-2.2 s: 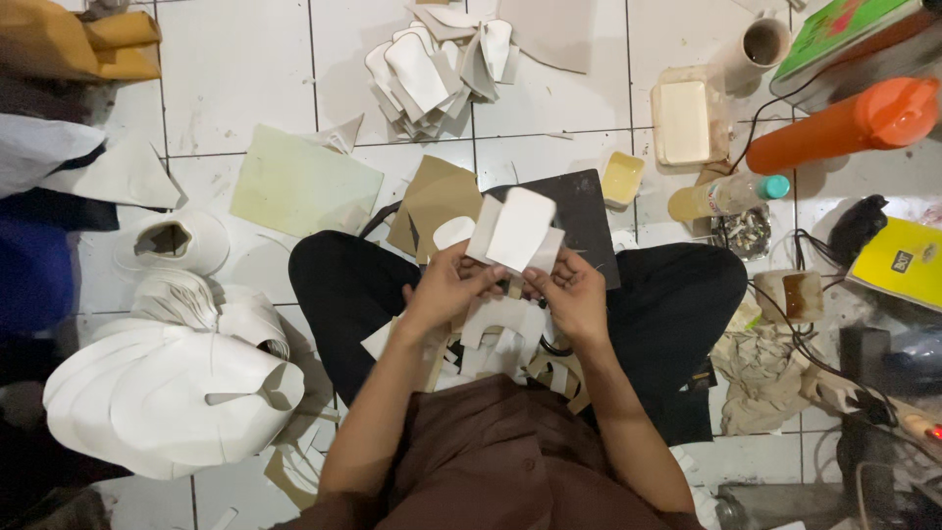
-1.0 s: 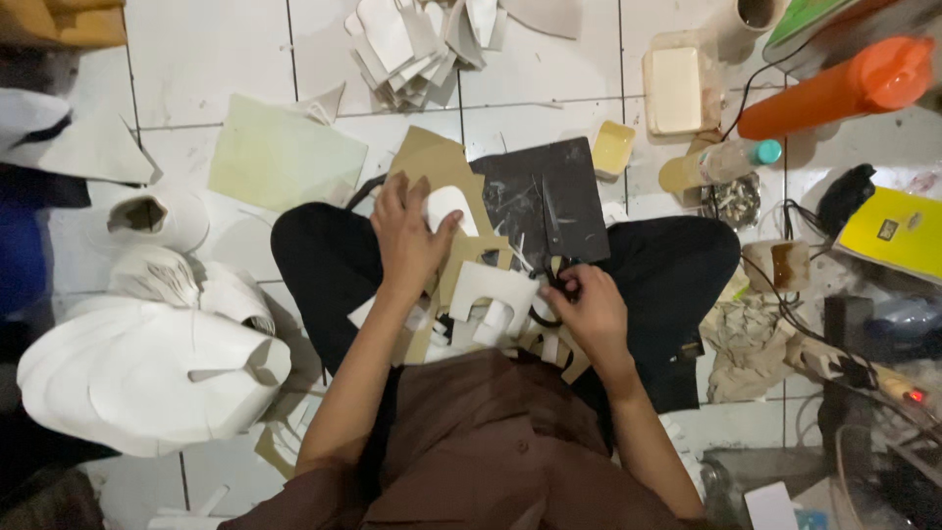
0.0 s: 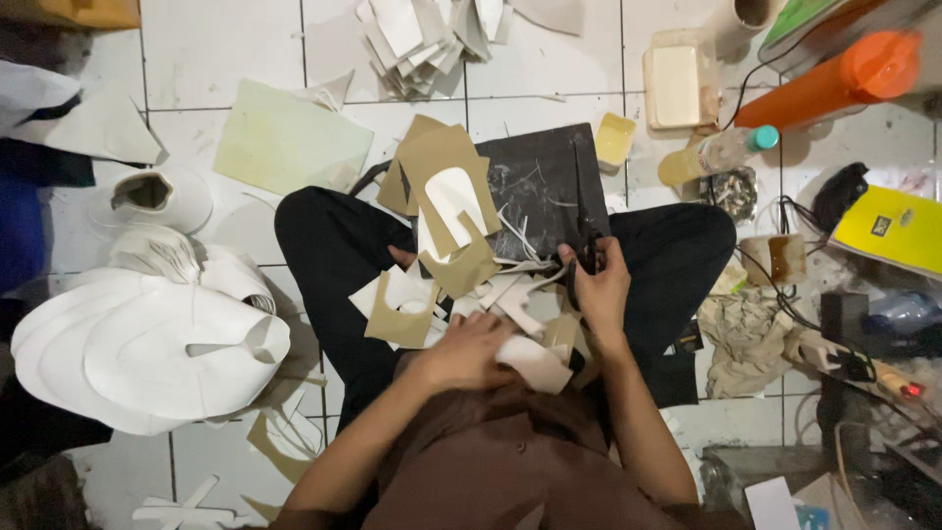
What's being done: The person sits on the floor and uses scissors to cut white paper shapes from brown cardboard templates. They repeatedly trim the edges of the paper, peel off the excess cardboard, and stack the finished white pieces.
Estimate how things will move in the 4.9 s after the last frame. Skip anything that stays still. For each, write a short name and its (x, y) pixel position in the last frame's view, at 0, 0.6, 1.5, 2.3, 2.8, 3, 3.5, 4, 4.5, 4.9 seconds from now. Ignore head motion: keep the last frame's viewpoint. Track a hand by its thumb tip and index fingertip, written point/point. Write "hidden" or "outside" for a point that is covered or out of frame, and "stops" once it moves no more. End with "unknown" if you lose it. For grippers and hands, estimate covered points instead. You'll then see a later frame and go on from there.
large black scissors: (586, 228) (595, 241) (638, 259) (631, 242) (618, 229) (586, 242) (536, 322) (546, 311) (545, 312) (542, 318)
white piece on brown cardboard: (452, 191) (456, 198) (386, 127) (505, 227) (484, 260) (495, 256) (440, 216) (484, 241) stops
grey arch-shaped offcut: (533, 361) (515, 315) (515, 315) (515, 315) hidden hidden hidden hidden hidden hidden
left hand: (501, 382)/(517, 332) (441, 183)/(406, 166) (341, 137)/(336, 126) (481, 245)/(460, 209) (513, 289)/(510, 254) (523, 288)/(519, 251) (459, 227)/(437, 183) (509, 246)/(493, 206) (500, 238)/(488, 219) (500, 234)/(479, 247)
right hand: (564, 247)/(586, 253) (569, 260)/(594, 260) (602, 280)/(622, 277) (557, 283)/(591, 267) (552, 277)/(571, 269) (532, 271)/(534, 253) (535, 363)/(516, 331) (539, 345)/(517, 321) (548, 374)/(532, 357) (553, 382)/(538, 364)

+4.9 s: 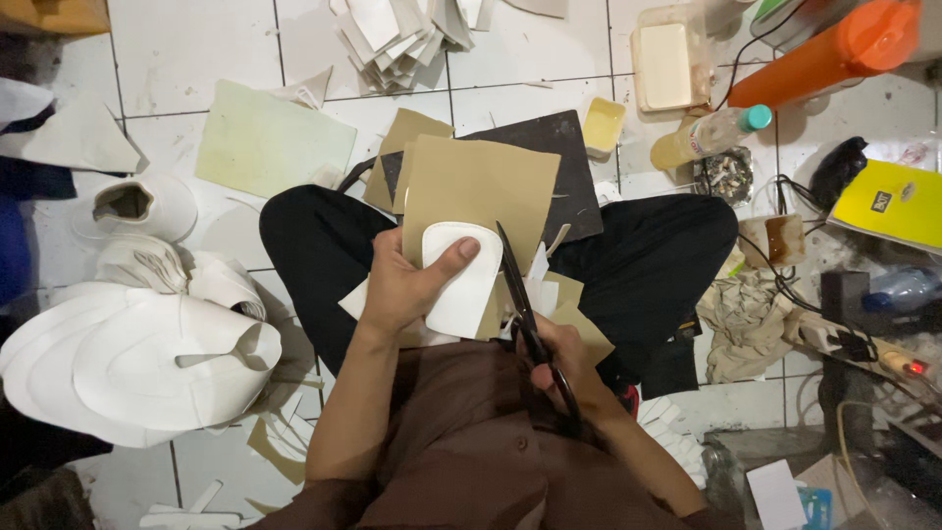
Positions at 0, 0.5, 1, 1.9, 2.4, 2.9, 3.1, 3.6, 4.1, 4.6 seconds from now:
large black scissors: (527, 321) (532, 328) (532, 336) (535, 338) (541, 332) (534, 309) (528, 316) (529, 333) stops
white piece on brown cardboard: (468, 247) (466, 253) (465, 268) (458, 292) (441, 279) (461, 234) (451, 240) (441, 243) (449, 246) (450, 247)
left hand: (482, 234)/(461, 248) (482, 249)/(462, 253) (482, 272)/(465, 270) (493, 299)/(463, 298) (432, 234)/(488, 211) (485, 246)/(434, 214) (476, 251)/(448, 218) (473, 260)/(456, 238) (477, 265)/(461, 245) (470, 265)/(464, 245)
right hand: (543, 383)/(531, 362) (549, 400)/(530, 372) (565, 404)/(534, 375) (560, 414)/(534, 380) (560, 417)/(554, 406) (546, 373)/(517, 350) (558, 380)/(512, 358) (570, 408)/(541, 391) (550, 418)/(510, 402) (556, 392)/(531, 383)

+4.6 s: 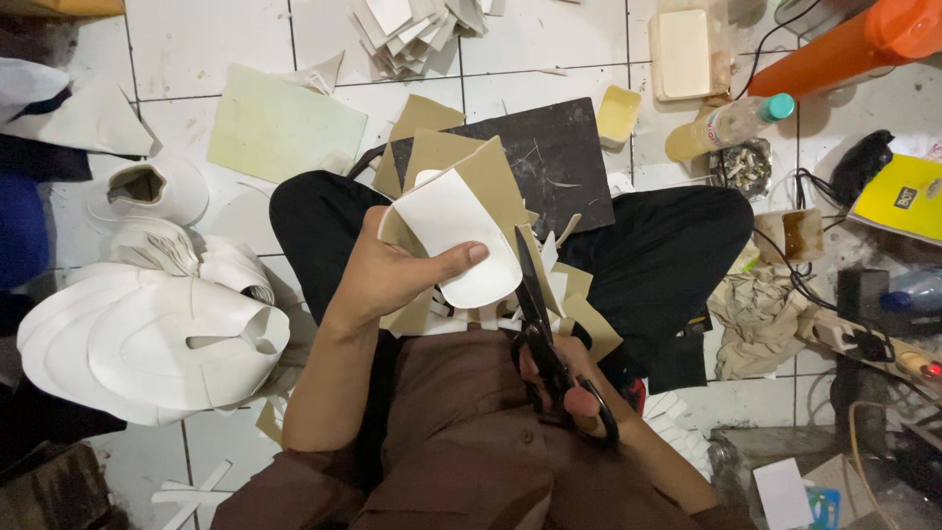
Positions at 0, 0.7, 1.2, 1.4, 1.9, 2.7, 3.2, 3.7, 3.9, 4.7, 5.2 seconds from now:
large black scissors: (540, 331) (540, 329) (539, 324) (536, 292) (513, 306) stops
white piece on brown cardboard: (458, 233) (457, 233) (437, 215) (423, 209) (460, 233) (504, 218) (504, 253) (496, 246) (497, 247) (487, 240) (480, 248)
left hand: (478, 251)/(473, 231) (491, 250)/(475, 228) (460, 224)/(448, 176) (441, 212)/(430, 167) (472, 244)/(460, 207) (504, 258)/(494, 215) (490, 260)/(499, 253) (494, 241)/(508, 236) (497, 244)/(508, 236) (503, 232)/(497, 230) (492, 235)/(493, 225)
right hand: (562, 383)/(537, 375) (587, 406)/(547, 381) (567, 397)/(559, 378) (540, 326)/(558, 297) (501, 278)/(506, 264) (501, 259)/(501, 247) (565, 224)/(563, 214) (538, 221)/(533, 239) (549, 215)/(537, 233) (514, 210)/(522, 193) (515, 233)/(513, 229)

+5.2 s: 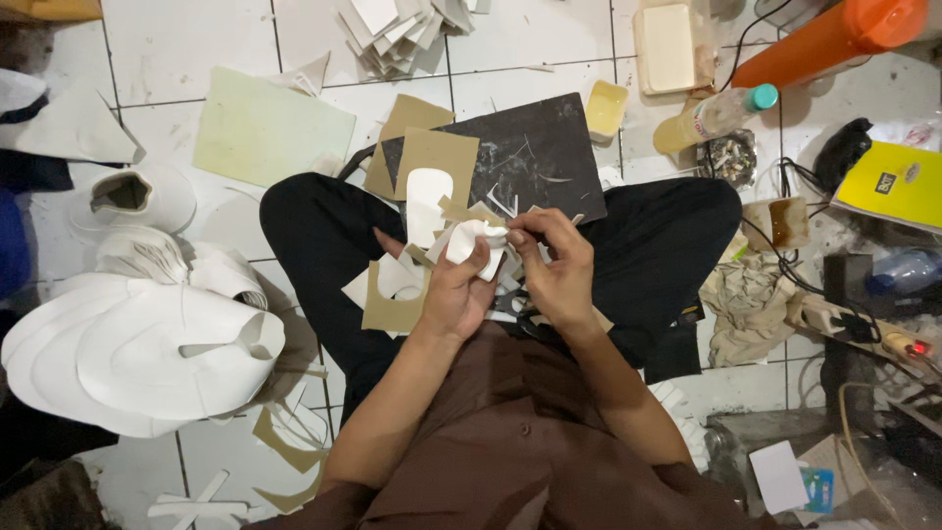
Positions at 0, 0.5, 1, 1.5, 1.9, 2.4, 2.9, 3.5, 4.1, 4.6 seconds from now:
left hand: (488, 230)/(489, 220) (509, 234)/(487, 240) (503, 247)/(486, 236) (507, 232)/(494, 225) (506, 230)/(496, 237) (495, 232)/(487, 226) (500, 240)/(495, 238) (481, 222)/(485, 222) (474, 223)/(488, 221) (485, 235)/(480, 219)
right hand: (512, 227)/(509, 223) (507, 239)/(516, 227) (518, 215)/(513, 222) (523, 210)/(512, 218) (513, 227)/(510, 215) (515, 228)/(522, 216) (530, 218)/(519, 229) (520, 225)/(520, 229) (518, 228)/(516, 221) (505, 237)/(518, 226)

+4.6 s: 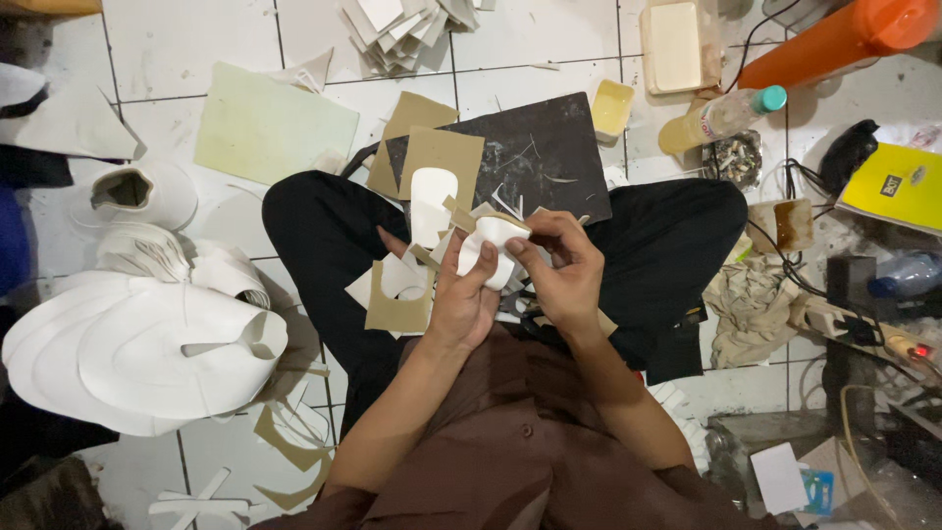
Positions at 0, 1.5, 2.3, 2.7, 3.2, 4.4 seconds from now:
white piece on brown cardboard: (490, 247) (499, 258) (500, 271) (521, 276) (514, 278) (503, 269)
left hand: (489, 238)/(483, 222) (512, 268)/(500, 219) (482, 237)/(486, 241) (529, 282)/(514, 247) (502, 251)/(498, 237) (498, 243)/(493, 245)
right hand: (508, 240)/(521, 229) (514, 255)/(525, 249) (524, 236)/(528, 239) (530, 236)/(547, 218) (510, 260)/(526, 230) (528, 229)/(534, 236)

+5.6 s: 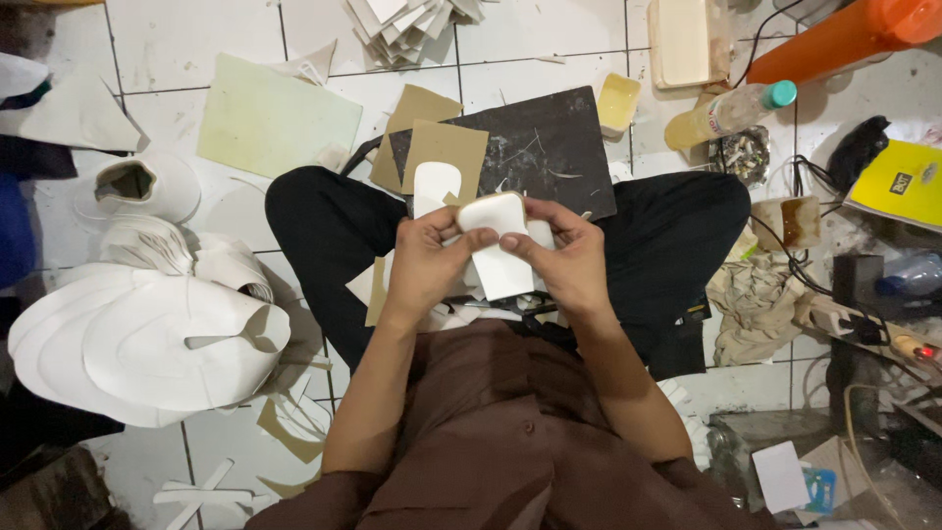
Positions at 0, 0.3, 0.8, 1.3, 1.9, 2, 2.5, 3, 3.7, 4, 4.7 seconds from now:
large black scissors: (527, 306) (527, 306) (527, 306) (527, 306) (527, 306) (527, 306) (527, 306) (527, 306) (527, 306) (527, 306) (557, 319)
white piece on brown cardboard: (497, 246) (496, 248) (490, 250) (499, 237) (485, 210) (488, 215) (498, 210) outside outside stops
white piece on brown cardboard: (440, 183) (440, 183) (440, 183) (440, 183) (440, 183) (440, 183) (440, 183) (440, 183) (435, 176) (351, 164) (401, 188)
left hand: (497, 236)/(487, 218) (492, 230)/(485, 227) (506, 228)/(494, 222) (500, 237)/(488, 227) (474, 207)/(462, 206) (478, 204)/(466, 206) (487, 206)/(481, 207) (412, 5)/(391, 13) (443, 192)/(408, 173) (358, 152)/(344, 139) (401, 196)/(397, 175)
right hand: (497, 241)/(517, 206) (508, 230)/(520, 212) (496, 241)/(507, 228) (522, 216)/(529, 213) (505, 206)/(511, 197) (505, 205)/(513, 202) (512, 199)/(521, 200) (584, 179)/(575, 173) (552, 258)/(572, 251) (584, 344)/(583, 307) (580, 345)/(579, 303)

